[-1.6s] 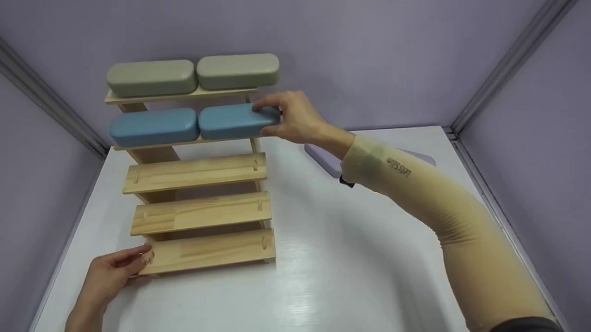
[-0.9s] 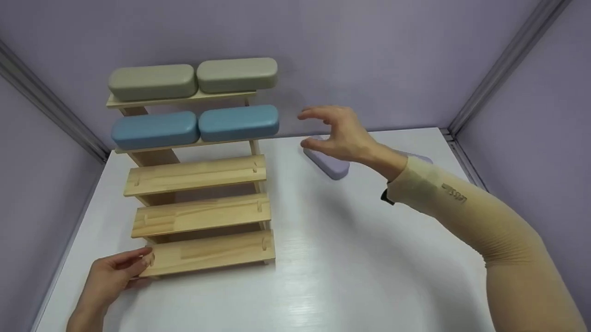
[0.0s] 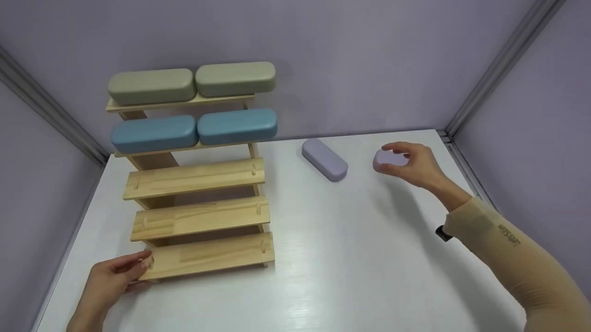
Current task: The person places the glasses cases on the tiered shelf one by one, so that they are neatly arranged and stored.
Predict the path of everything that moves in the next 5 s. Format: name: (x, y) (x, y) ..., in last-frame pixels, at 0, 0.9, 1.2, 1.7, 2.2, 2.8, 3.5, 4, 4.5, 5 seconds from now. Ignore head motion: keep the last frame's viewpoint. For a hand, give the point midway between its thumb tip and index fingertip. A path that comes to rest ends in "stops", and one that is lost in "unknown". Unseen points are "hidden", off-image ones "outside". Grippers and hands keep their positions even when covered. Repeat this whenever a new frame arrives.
lavender glasses case: (397, 161) (397, 161) (397, 161) (402, 163) (401, 163) (401, 165) (397, 167) (390, 170) (371, 177) (333, 190)
right hand: (381, 158) (412, 171) (413, 170) (410, 166) (410, 168) (410, 169) (406, 169) (400, 171) (384, 176) (351, 181)

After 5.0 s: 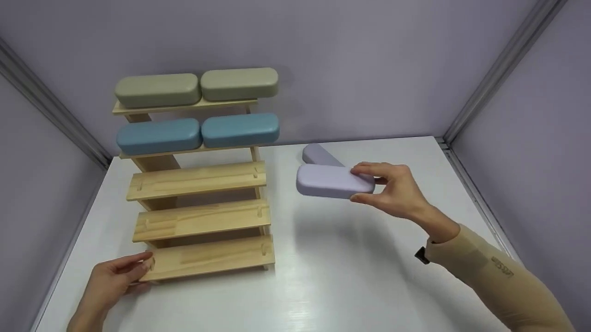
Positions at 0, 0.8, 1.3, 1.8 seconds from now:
lavender glasses case: (335, 182) (253, 184) (203, 182) (171, 182)
right hand: (351, 185) (272, 182) (223, 178) (194, 178)

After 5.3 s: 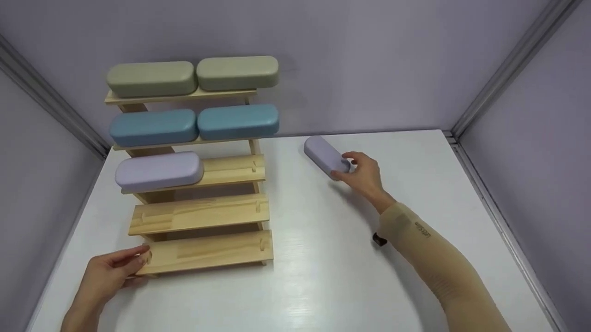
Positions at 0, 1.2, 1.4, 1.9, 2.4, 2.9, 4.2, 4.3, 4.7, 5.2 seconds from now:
lavender glasses case: (327, 157) (328, 157) (328, 158) (328, 159) (332, 164) (329, 168) (258, 169) (255, 169) (245, 168) (243, 166)
right hand: (338, 164) (333, 165) (334, 166) (338, 167) (344, 174) (346, 179) (281, 173) (278, 172) (268, 170) (267, 167)

